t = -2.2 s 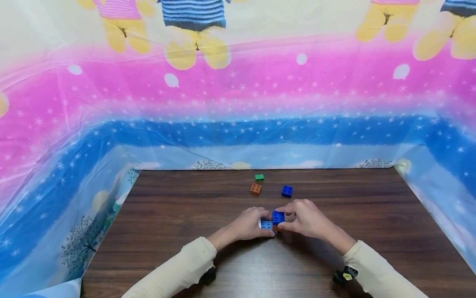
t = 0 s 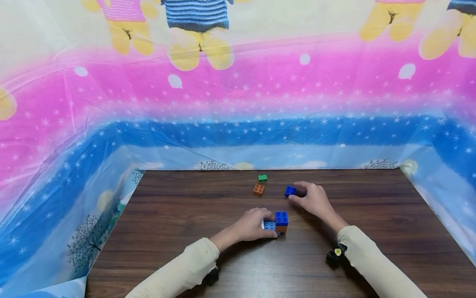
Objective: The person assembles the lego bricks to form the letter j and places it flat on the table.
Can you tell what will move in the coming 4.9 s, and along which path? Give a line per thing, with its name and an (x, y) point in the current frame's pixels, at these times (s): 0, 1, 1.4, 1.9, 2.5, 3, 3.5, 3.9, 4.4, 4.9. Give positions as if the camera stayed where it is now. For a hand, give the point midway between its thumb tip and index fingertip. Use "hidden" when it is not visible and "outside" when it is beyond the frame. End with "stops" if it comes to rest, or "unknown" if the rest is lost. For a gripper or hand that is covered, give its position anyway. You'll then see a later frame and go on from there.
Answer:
dark blue square lego brick: (291, 192) (291, 192) (291, 192) (291, 191) (288, 194) (286, 200) (283, 207) (282, 211) stops
right hand: (285, 188) (283, 189) (284, 189) (284, 188) (280, 192) (278, 198) (276, 203) (275, 208) stops

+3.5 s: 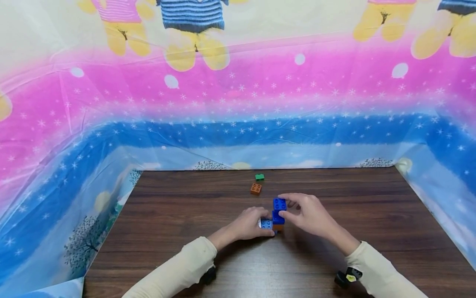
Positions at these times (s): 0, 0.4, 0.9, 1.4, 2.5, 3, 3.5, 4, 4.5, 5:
right hand: (272, 201) (272, 206) (272, 208) (272, 209) (271, 210) (271, 211) (271, 211) (275, 201) (275, 192) (263, 186)

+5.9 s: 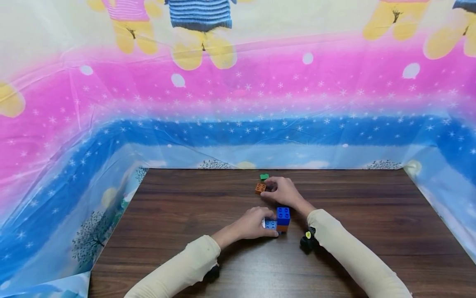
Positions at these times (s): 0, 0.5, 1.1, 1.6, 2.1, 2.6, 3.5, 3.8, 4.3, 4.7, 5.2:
orange square lego brick: (260, 188) (260, 188) (262, 188) (267, 183) (273, 182) (278, 183) (281, 193) (282, 197) (284, 204) (284, 208) (284, 209)
right hand: (257, 185) (255, 185) (257, 185) (261, 181) (266, 180) (271, 181) (275, 190) (276, 195) (276, 201) (277, 204) (277, 206)

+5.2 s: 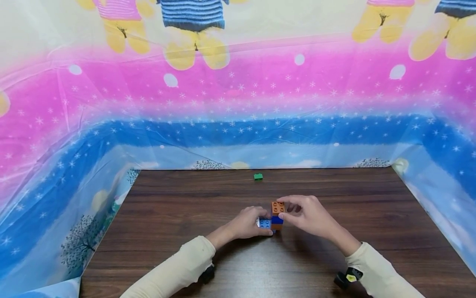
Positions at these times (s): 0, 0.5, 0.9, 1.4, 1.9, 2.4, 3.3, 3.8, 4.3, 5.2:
dark blue square lego brick: (277, 219) (277, 219) (276, 219) (276, 219) (277, 219) (276, 219) (276, 219) (276, 211) (276, 202) (275, 195)
orange square lego brick: (278, 208) (278, 209) (277, 209) (278, 208) (278, 208) (278, 209) (278, 209) (277, 200) (277, 193) (275, 187)
left hand: (267, 222) (267, 222) (266, 223) (267, 222) (266, 222) (263, 221) (254, 221) (253, 218) (253, 214) (253, 210)
right hand: (271, 204) (271, 205) (270, 207) (271, 207) (272, 207) (272, 208) (273, 207) (272, 200) (273, 192) (272, 189)

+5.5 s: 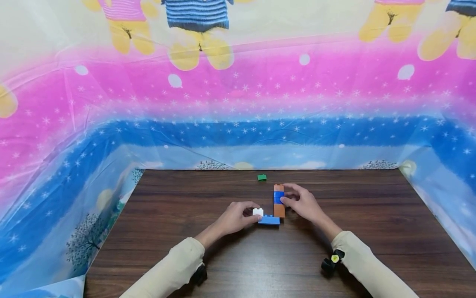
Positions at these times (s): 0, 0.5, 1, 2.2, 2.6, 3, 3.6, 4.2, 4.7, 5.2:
small green lego brick: (262, 177) (262, 177) (262, 177) (262, 177) (262, 177) (262, 177) (262, 177) (262, 177) (267, 178) (274, 182)
right hand: (275, 189) (274, 189) (274, 191) (274, 190) (274, 183) (267, 177) (260, 175) (257, 176) (263, 177) (270, 181)

